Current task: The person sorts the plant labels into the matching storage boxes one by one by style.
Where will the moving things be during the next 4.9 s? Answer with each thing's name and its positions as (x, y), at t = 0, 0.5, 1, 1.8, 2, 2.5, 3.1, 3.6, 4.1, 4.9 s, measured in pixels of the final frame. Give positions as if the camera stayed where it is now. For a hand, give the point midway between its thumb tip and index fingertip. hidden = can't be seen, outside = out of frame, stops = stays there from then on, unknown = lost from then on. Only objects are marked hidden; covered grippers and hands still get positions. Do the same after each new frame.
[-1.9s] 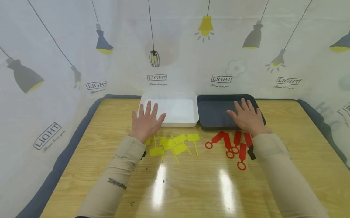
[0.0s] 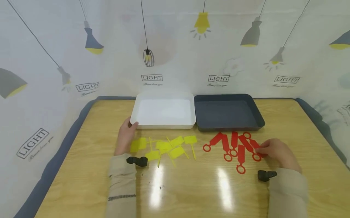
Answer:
red ring-top plant label: (254, 144) (259, 142) (245, 114) (212, 103) (210, 104) (204, 109) (200, 114) (200, 118) stops
right hand: (255, 149) (260, 143) (248, 117) (214, 105) (212, 106) (203, 112) (199, 119) (201, 114) (217, 108) (241, 125)

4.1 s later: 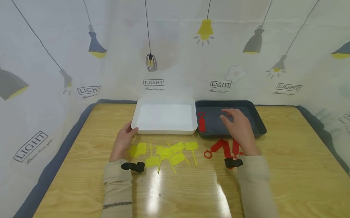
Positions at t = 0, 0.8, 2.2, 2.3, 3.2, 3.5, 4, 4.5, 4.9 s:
red ring-top plant label: (251, 155) (251, 155) (249, 154) (249, 153) (252, 145) (253, 143) (243, 132) (228, 124) (226, 120)
right hand: (219, 113) (243, 131) (241, 149) (241, 149) (245, 139) (244, 134) (236, 121) (227, 113) (229, 108)

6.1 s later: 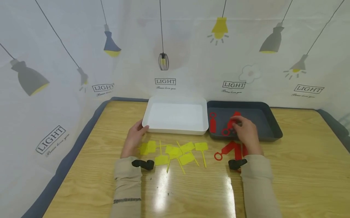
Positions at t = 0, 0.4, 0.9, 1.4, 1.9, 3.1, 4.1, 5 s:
red ring-top plant label: (231, 123) (228, 125) (227, 127) (224, 124) (221, 124) stops
right hand: (229, 121) (225, 124) (222, 127) (218, 129) (218, 129) (238, 117) (248, 140) (245, 146)

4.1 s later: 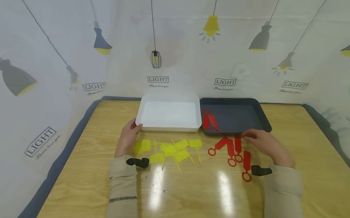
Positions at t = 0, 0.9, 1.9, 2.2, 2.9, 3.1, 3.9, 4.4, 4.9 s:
red ring-top plant label: (238, 147) (238, 148) (237, 147) (235, 146) (235, 146) (235, 146) (241, 143) (240, 137) (240, 129)
right hand: (240, 135) (237, 141) (234, 145) (233, 144) (234, 144) (233, 144) (236, 138) (236, 133) (236, 125)

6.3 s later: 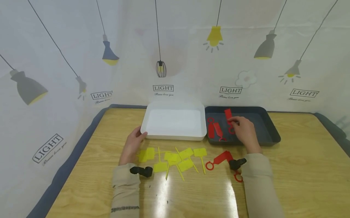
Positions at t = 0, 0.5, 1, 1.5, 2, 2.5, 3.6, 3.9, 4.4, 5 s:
red ring-top plant label: (230, 120) (227, 124) (224, 127) stops
right hand: (228, 120) (225, 123) (221, 126) (219, 128) (219, 128) (220, 127) (240, 118) (251, 125) (256, 140) (260, 156)

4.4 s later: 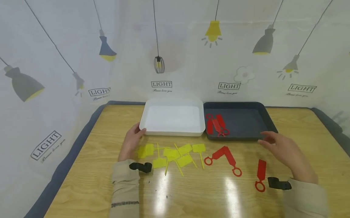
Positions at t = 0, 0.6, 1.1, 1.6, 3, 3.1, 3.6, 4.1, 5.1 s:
red ring-top plant label: (261, 173) (261, 173) (261, 173) (260, 171) (257, 165) (256, 164) (257, 159) (254, 157) (251, 140)
right hand: (255, 135) (258, 151) (259, 158) (258, 160) (261, 163) (261, 163) (261, 162) (260, 161) (256, 150)

